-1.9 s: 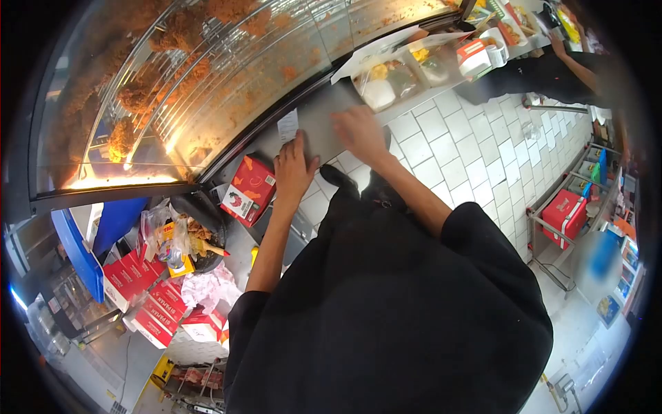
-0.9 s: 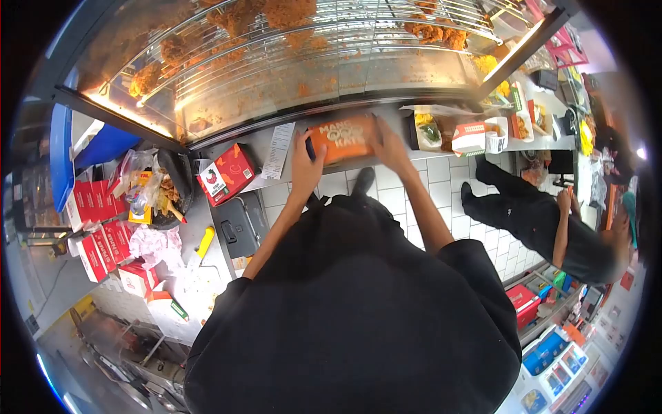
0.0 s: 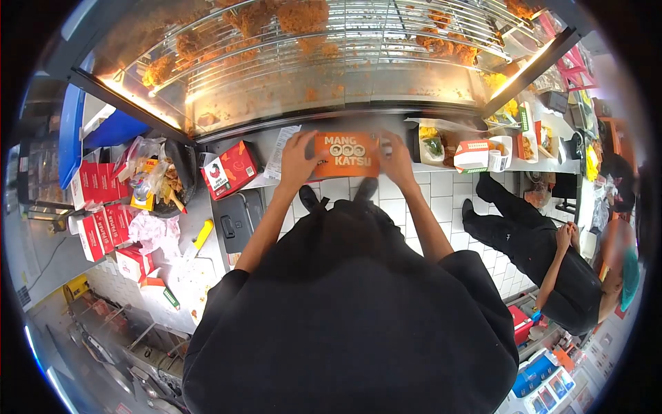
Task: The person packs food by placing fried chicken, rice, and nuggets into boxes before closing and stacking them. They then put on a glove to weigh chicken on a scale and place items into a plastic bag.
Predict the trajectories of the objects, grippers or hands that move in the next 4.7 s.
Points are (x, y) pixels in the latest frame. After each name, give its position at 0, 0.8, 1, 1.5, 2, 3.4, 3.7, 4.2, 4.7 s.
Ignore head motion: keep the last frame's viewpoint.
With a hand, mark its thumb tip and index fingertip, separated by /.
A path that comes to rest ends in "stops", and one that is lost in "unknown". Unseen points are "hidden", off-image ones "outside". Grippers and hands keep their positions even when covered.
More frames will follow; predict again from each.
orange Mang Katsu meal box: (437, 144) (437, 144) (437, 144) (437, 144) (423, 148) (422, 152) (416, 152) (427, 151) (424, 153)
white, orange and green nugget box: (481, 154) (481, 154) (481, 154) (478, 153) (487, 144) (493, 146) stops
left hand: (325, 154)/(317, 133) (341, 176)/(351, 149) (348, 172)/(351, 146) (414, 145)/(404, 147) (391, 149)/(384, 147) (403, 124)/(390, 134) (392, 140)/(384, 137) (403, 164)/(425, 142) (414, 170)/(426, 144)
right hand: (370, 151)/(377, 136) (365, 177)/(364, 156) (421, 174)/(431, 165) (484, 162)/(486, 170) (492, 157)/(490, 160) (450, 143)/(445, 151) (438, 156)/(438, 153) (429, 175)/(429, 143) (423, 175)/(422, 155)

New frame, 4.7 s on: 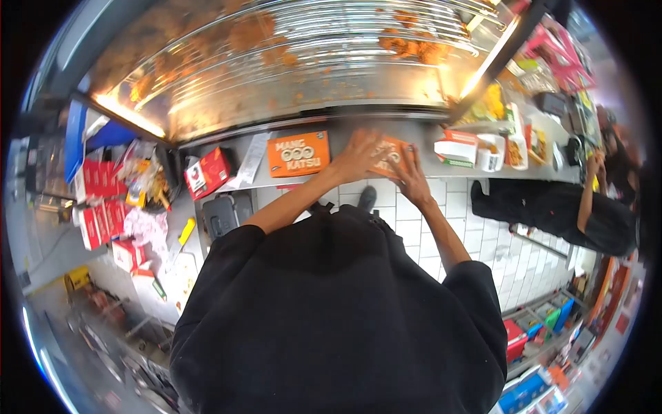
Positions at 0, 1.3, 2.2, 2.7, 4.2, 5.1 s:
orange Mang Katsu meal box: (299, 154) (421, 196) (437, 182) (424, 170) (334, 147) (334, 147)
orange Mang Katsu meal box: (386, 157) (377, 145) stops
white order receipt: (252, 158) (358, 164) (382, 152) (390, 152) hidden hidden
left hand: (378, 176)/(389, 148) (345, 168)/(360, 164) (351, 157)/(362, 141) (372, 171)/(380, 164) (356, 157)/(354, 155) (474, 144)/(471, 133)
right hand: (390, 180)/(386, 159) (417, 229)/(434, 186) (422, 210)/(454, 176) (414, 197)/(442, 162) (488, 173)/(486, 177) (490, 171)/(486, 170)

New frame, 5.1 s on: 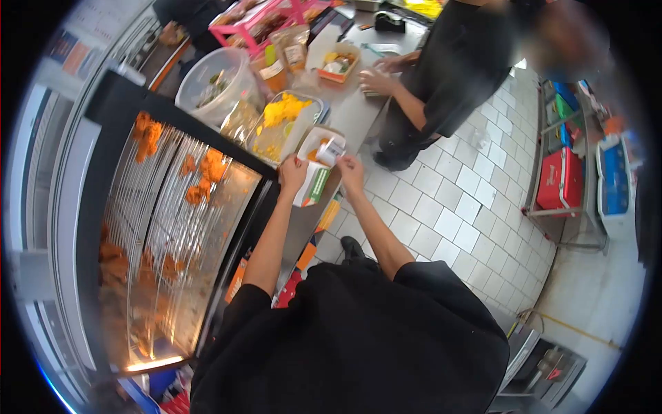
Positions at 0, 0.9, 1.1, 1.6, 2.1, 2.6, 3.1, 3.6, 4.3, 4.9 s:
orange Mang Katsu meal box: (238, 277) (238, 277) (238, 277) (238, 277) (238, 277) (238, 277) (238, 297) (249, 283) (276, 233) (277, 233)
orange Mang Katsu meal box: (246, 266) (246, 266) (246, 266) (246, 266) (246, 266) (246, 266) (240, 289) (237, 307) (261, 262) (258, 264)
red takeaway box: (227, 353) (227, 353) (227, 353) (227, 353) (227, 353) (227, 353) (227, 353) (228, 349) (241, 313) (244, 321)
white, orange and green nugget box: (317, 164) (288, 225) (289, 225) (300, 215) (311, 189) (305, 181) stops
curled white receipt: (331, 151) (317, 160) (314, 161) (325, 154) hidden hidden hidden hidden hidden hidden
left hand: (307, 162)/(299, 158) (283, 237)/(272, 231) (284, 237)/(271, 231) (295, 227)/(283, 216) (306, 199)/(295, 188) (301, 232)/(294, 222) (232, 378)/(232, 379) (236, 359)/(212, 356) (250, 326)/(226, 316) (254, 335)/(231, 324)
right hand: (338, 157)/(338, 160) (321, 160)/(325, 162) (322, 150)/(325, 151) (336, 154)/(340, 150) (340, 180)/(342, 174) (329, 239)/(329, 238) (246, 305)/(238, 300) (251, 309)/(231, 299) (270, 261)/(254, 244) (242, 317)/(241, 305)

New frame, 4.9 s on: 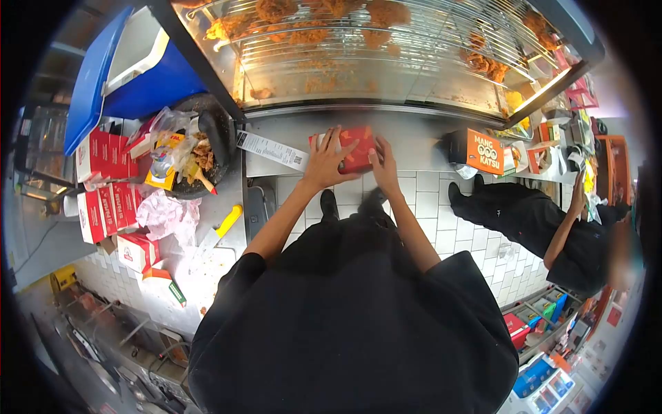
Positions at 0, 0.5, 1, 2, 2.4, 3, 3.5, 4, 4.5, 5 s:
red takeaway box: (345, 150) (345, 143) (350, 141) (350, 146) (349, 145) (349, 144) (344, 140) (301, 155) (413, 146) (405, 143)
long white order receipt: (272, 150) (272, 150) (272, 150) (272, 150) (272, 150) (272, 150) (272, 150) (334, 143) (369, 127) (364, 125)
left hand: (359, 174)/(359, 140) (355, 162)/(356, 133) (354, 159)/(355, 131) (351, 169)/(364, 148) (350, 175)/(365, 151) (351, 167)/(364, 138) (341, 169)/(345, 130) (304, 183)/(300, 139) (406, 164)/(425, 134) (442, 131)/(445, 93)
right hand: (373, 149)/(376, 139) (369, 131)/(372, 131) (367, 128)/(372, 133) (369, 168)/(371, 150) (372, 172)/(369, 158) (372, 167)/(371, 155) (386, 160)/(388, 160) (353, 174)/(354, 161) (420, 177)/(421, 169) (418, 228)/(416, 231)

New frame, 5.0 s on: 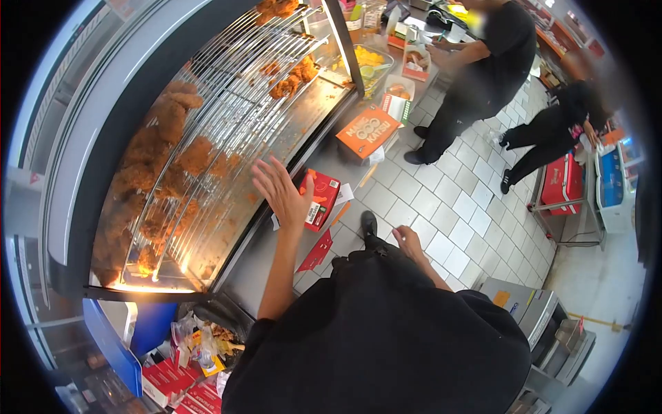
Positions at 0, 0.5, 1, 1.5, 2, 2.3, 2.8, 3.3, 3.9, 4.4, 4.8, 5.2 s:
clear plastic glove: hidden hidden hidden hidden hidden hidden hidden (196, 364) (219, 348) (295, 332) (341, 317) (335, 310)
left hand: (309, 177)/(277, 158) (309, 156)/(274, 137) (346, 127)/(306, 101) (344, 121)/(304, 101) (348, 184)/(344, 179) (262, 312)/(264, 308) (207, 358)/(201, 359) (184, 367)/(188, 368) (212, 352)/(231, 345) (280, 344)/(289, 340) (318, 324)/(322, 324) (329, 324)/(331, 324)
right hand: (394, 232)/(396, 233) (405, 259)/(406, 264) (397, 245)/(400, 248) (409, 263)/(408, 265) (461, 134)/(456, 131) (403, 234)/(401, 236) (353, 101)/(329, 93) (359, 257)/(357, 257) (234, 358)/(209, 323) (293, 329)/(297, 324) (325, 311)/(329, 305) (344, 331)/(342, 324)

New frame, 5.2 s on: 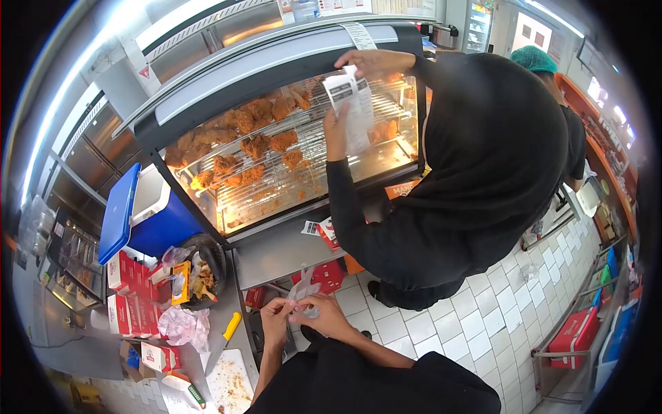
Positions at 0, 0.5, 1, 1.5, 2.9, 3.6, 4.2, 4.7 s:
clear plastic glove: (304, 293) (295, 307) (289, 310) (285, 324) (245, 305) (250, 306) (234, 302) (209, 325)
left hand: (292, 303)/(293, 305) (276, 309)/(272, 307) (290, 321)/(281, 312) (292, 331)/(289, 329) (222, 317)/(236, 292) (240, 308)/(249, 293) (220, 304)/(229, 287) (192, 318)/(202, 304)
right hand: (298, 311)/(301, 304) (306, 299)/(308, 297) (293, 310)/(294, 309) (287, 302)/(290, 301) (262, 342)/(259, 341) (261, 324)/(260, 307) (251, 323)/(249, 316) (222, 344)/(224, 343)

